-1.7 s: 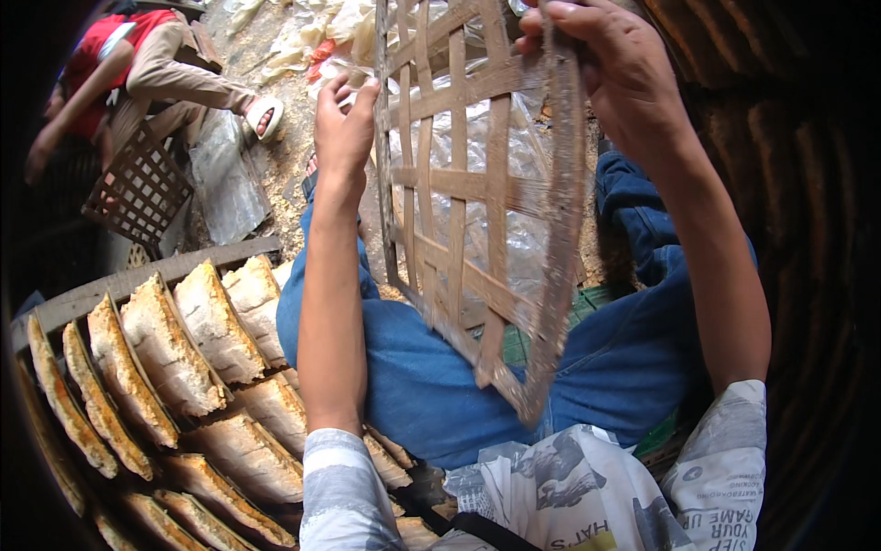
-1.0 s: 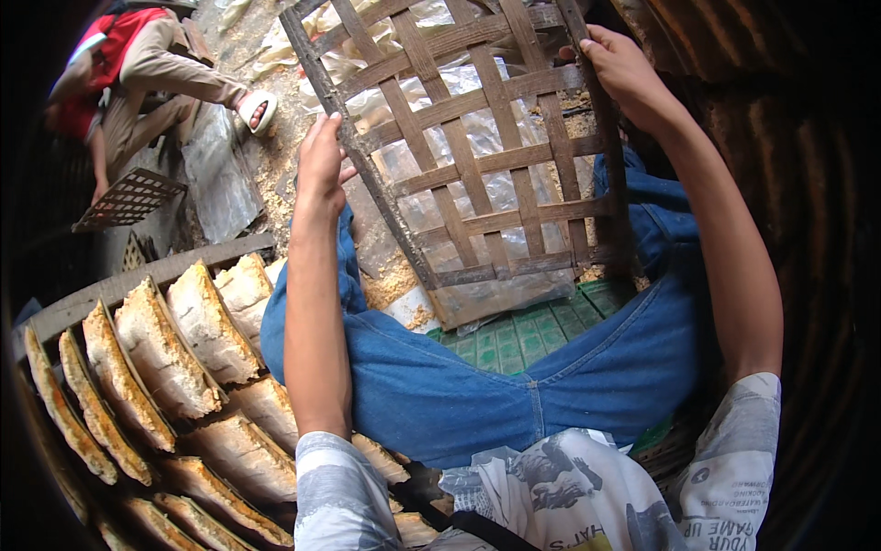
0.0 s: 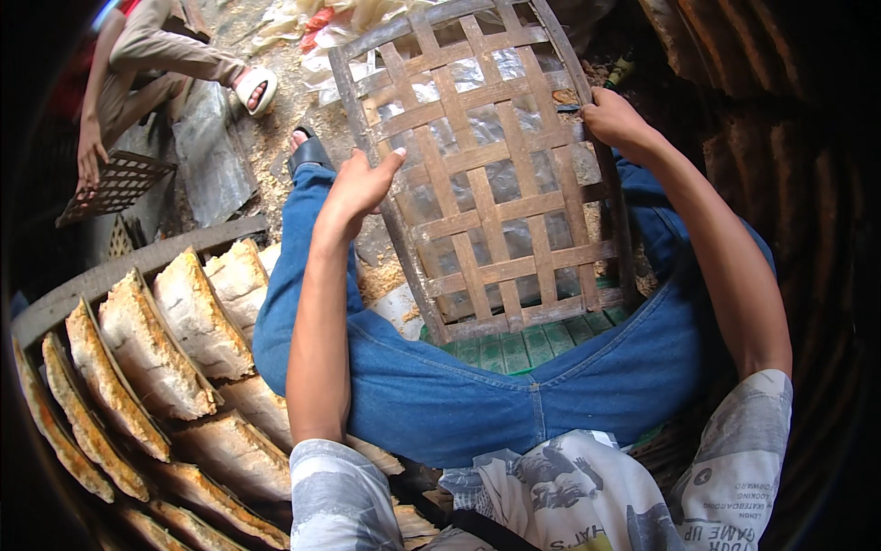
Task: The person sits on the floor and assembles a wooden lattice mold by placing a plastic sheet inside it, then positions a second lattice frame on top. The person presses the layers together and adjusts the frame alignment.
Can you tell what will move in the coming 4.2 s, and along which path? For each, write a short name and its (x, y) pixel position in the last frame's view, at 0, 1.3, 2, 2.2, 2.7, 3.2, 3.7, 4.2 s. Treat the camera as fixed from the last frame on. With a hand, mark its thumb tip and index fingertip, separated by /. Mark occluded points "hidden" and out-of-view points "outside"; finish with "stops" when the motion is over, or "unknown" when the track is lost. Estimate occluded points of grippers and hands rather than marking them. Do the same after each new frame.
woven bamboo lattice frame: (485, 168) (458, 186) stops
left hand: (403, 151)/(367, 167) (348, 70)/(336, 51) (325, 69)/(326, 62) (308, 79)/(306, 78) (311, 74)/(311, 71) (304, 86)/(309, 87) (299, 74)/(306, 75) (312, 72)/(314, 74)
right hand: (583, 110)/(584, 110) (494, 178)/(489, 158) (493, 159)/(491, 153) (486, 157)/(486, 153) (485, 158)/(488, 154) (484, 161)/(484, 158) (490, 171)/(488, 166) (488, 173)/(486, 168)

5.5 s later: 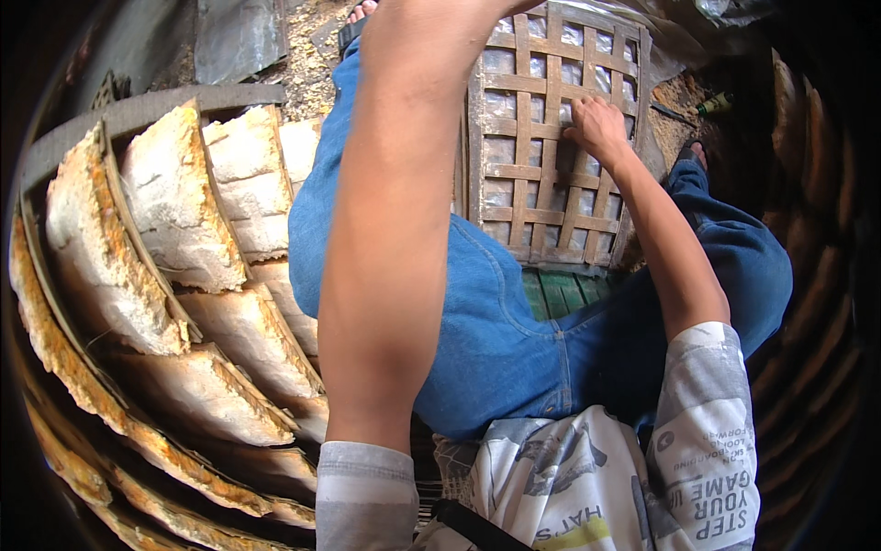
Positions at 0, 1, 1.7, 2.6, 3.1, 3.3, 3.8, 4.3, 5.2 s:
left hand: outside outside outside outside outside outside outside outside (620, 24)/(599, 14)
right hand: (572, 132)/(579, 113) (557, 127)/(566, 122) (571, 122)/(570, 124) (564, 128)/(574, 121) (568, 133)/(567, 136) (565, 135)/(563, 136) (561, 140)/(567, 134) (552, 145)/(568, 132) (681, 191)/(681, 176)

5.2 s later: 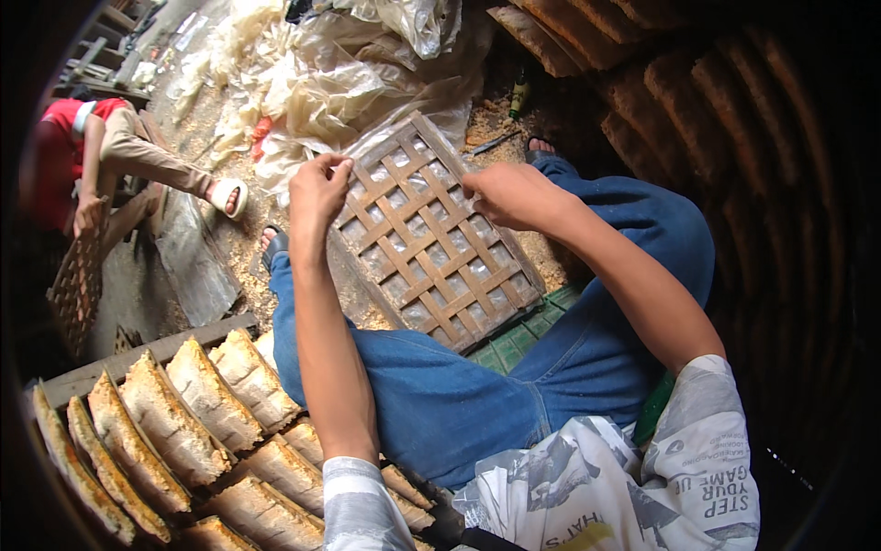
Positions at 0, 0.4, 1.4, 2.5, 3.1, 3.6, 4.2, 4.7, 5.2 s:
translucent plastic sheet: hidden hidden hidden (410, 71) (416, 139) (414, 128) (361, 12) outside (359, 101)
left hand: (349, 161)/(344, 162) (337, 175)/(331, 168) (399, 186)/(383, 162) (392, 166)/(349, 110) (371, 197)/(350, 174) (353, 193)/(333, 177) (328, 195)/(311, 178) (325, 140)/(250, 129) (327, 130)/(316, 134)
right hand: (481, 205)/(476, 195) (459, 213)/(448, 207) (432, 81)/(435, 64) (436, 121)/(427, 116) (491, 146)/(484, 133) (417, 209)/(417, 207) outside outside (429, 59)/(430, 64)

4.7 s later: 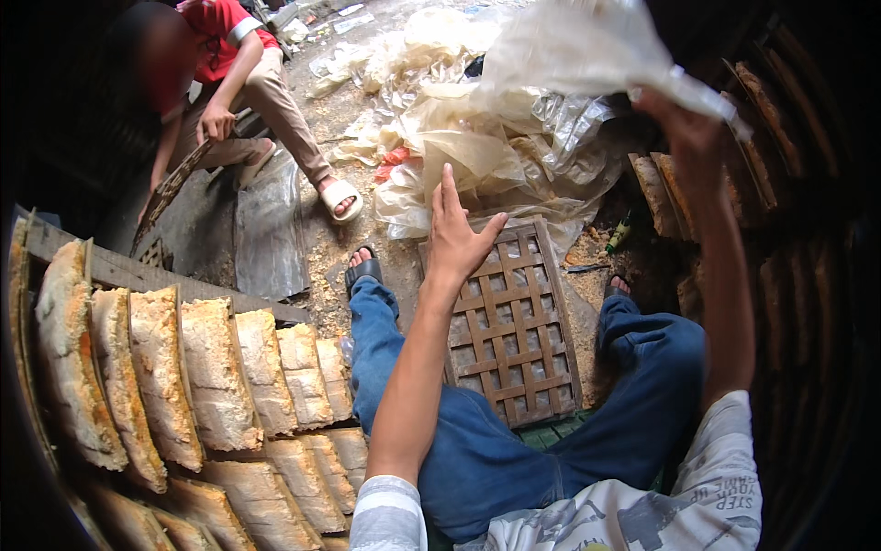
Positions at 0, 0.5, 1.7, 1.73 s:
translucent plastic sheet: (578, 55) (545, 203) (461, 197) (470, 218)
left hand: (502, 217)/(442, 166) (512, 211)/(496, 207) (478, 253)/(466, 255) (489, 256)/(479, 252)
right hand: (651, 96)/(638, 82) (610, 201)/(605, 202) (648, 192)/(649, 198) (643, 199)/(645, 203)

